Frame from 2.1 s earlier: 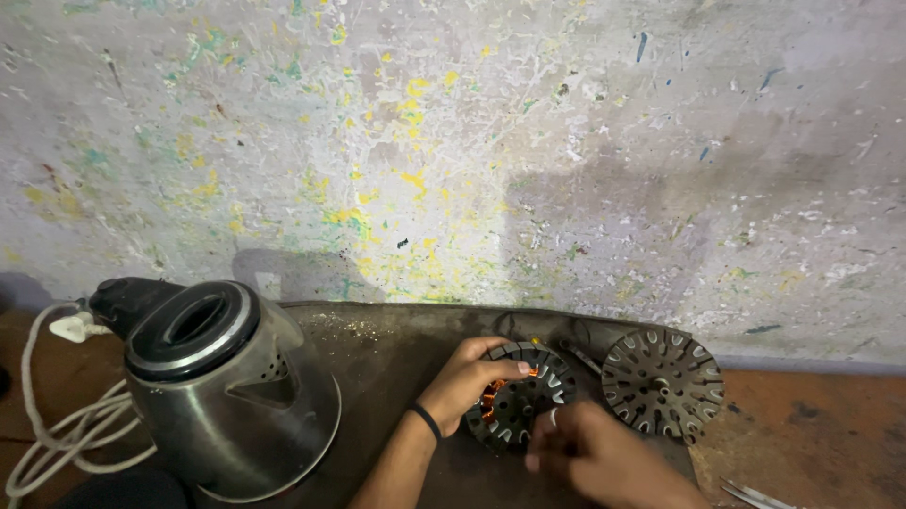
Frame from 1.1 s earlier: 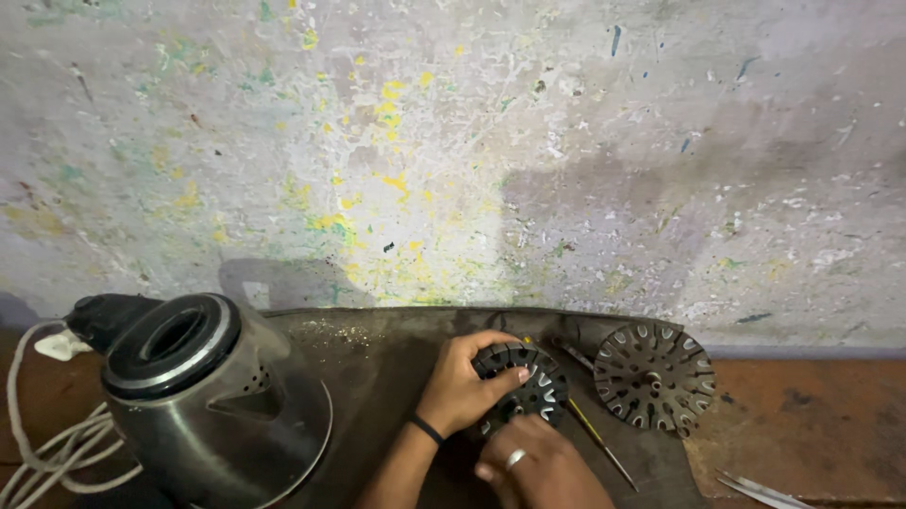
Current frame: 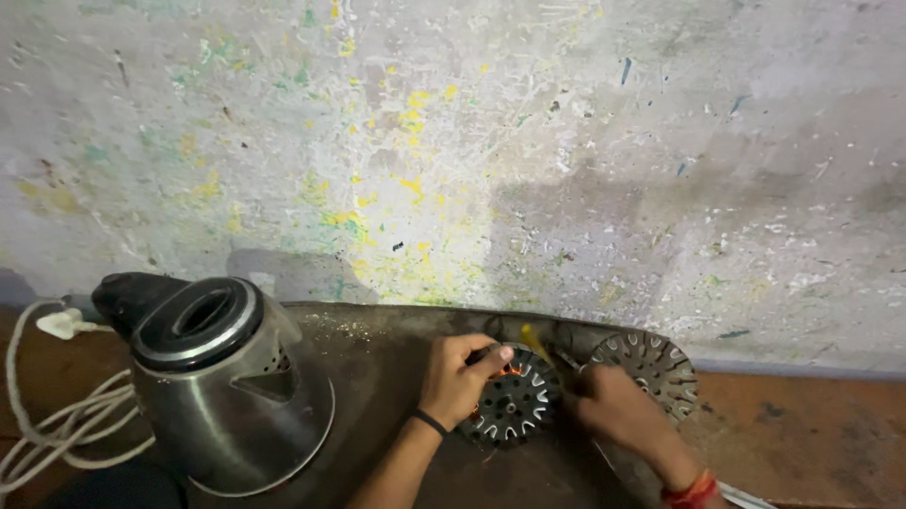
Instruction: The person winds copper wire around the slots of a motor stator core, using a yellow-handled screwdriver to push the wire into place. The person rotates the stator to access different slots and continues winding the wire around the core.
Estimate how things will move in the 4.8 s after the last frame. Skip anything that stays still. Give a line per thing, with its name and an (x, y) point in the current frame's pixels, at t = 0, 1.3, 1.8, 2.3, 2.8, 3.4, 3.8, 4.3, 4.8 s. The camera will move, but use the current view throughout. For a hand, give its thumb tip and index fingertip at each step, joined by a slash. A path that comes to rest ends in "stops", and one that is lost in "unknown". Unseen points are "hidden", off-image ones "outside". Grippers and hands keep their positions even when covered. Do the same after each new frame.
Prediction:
stator core with copper windings: (507, 399) (515, 381) stops
yellow-handled screwdriver: (566, 387) (634, 320) (628, 315) (648, 373) (640, 361) (626, 368) (631, 371) (642, 345) (641, 342)
right hand: (572, 396)/(579, 400) (571, 330)/(576, 323) (567, 332)/(569, 331) (578, 362)/(588, 353) (572, 353)/(563, 347) (560, 349)/(547, 350) (564, 350)/(549, 349) (574, 342)/(559, 343) (576, 340)/(560, 345)

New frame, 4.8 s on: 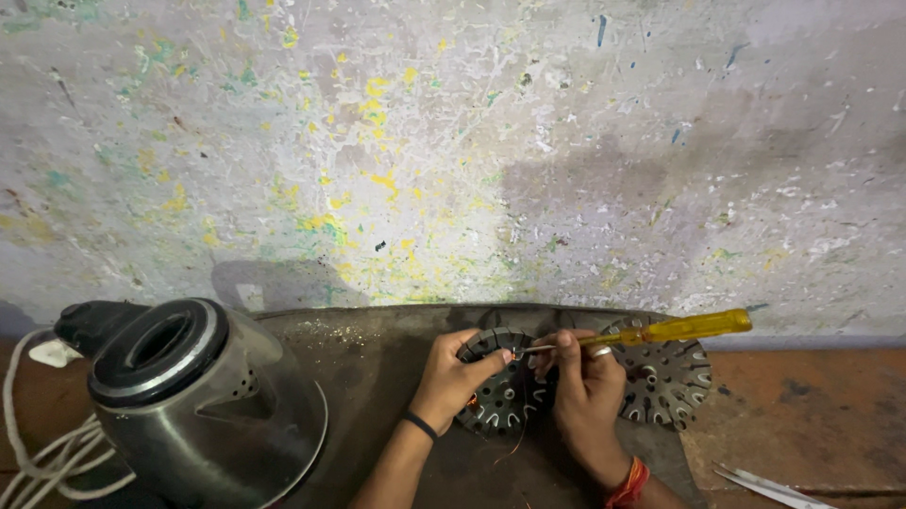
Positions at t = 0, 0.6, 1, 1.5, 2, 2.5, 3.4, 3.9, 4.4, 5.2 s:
stator core with copper windings: (500, 382) (501, 383) (510, 378) (482, 396) (445, 408) (454, 416) (458, 416) (461, 398) (493, 398) (510, 390)
yellow-handled screwdriver: (634, 336) (631, 333) (670, 339) (628, 372) (594, 360) (590, 353) (589, 343) (622, 317) (566, 348) (570, 376)
left hand: (508, 355)/(504, 358) (509, 356)/(506, 358) (498, 339)/(492, 330) (465, 327)/(471, 349) (451, 337)/(463, 357) (468, 348)/(476, 369) (475, 345)/(482, 367) (461, 333)/(471, 350) (470, 319)/(471, 352) (512, 364)/(516, 336)
right hand: (566, 336)/(550, 341) (560, 335)/(545, 345) (597, 322)/(579, 326) (546, 362)/(531, 361) (523, 365)/(511, 365) (520, 365)/(508, 370) (526, 357)/(514, 369) (555, 328)/(540, 337) (581, 369)/(599, 369) (531, 399)/(522, 379)

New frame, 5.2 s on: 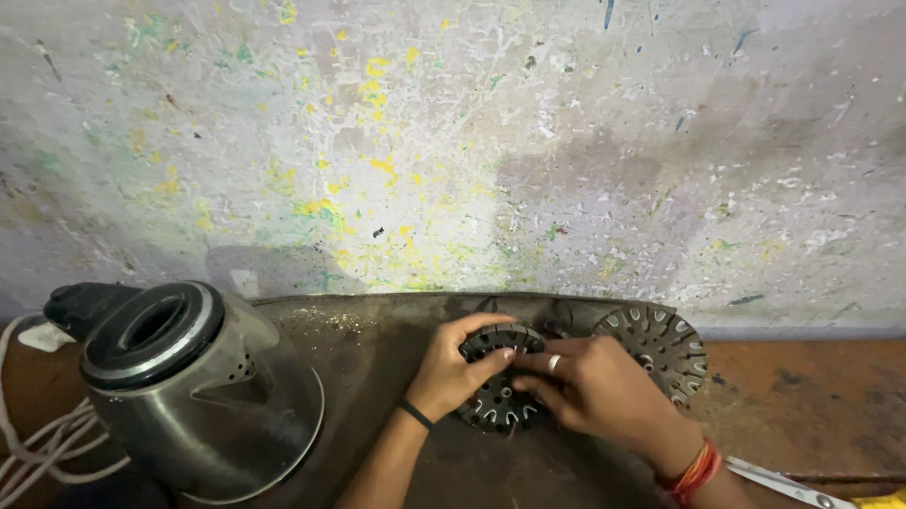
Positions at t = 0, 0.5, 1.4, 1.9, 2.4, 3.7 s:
stator core with copper windings: (505, 379) (511, 378) (514, 381) (522, 385) (522, 387) (522, 377)
yellow-handled screwdriver: (565, 364) (568, 384) hidden hidden hidden hidden
thin copper wire: hidden hidden (557, 386) (555, 380) (563, 386) (587, 349)
left hand: (508, 353)/(511, 325) (512, 358)/(510, 327) (506, 354)/(516, 307) (519, 340)/(537, 312) (523, 350)/(539, 325) (510, 354)/(524, 321)
right hand: (527, 388)/(518, 368) (471, 499)/(461, 491) (543, 333)/(540, 314) (550, 328)/(544, 315) (551, 326)/(542, 315) (572, 319)/(561, 314)

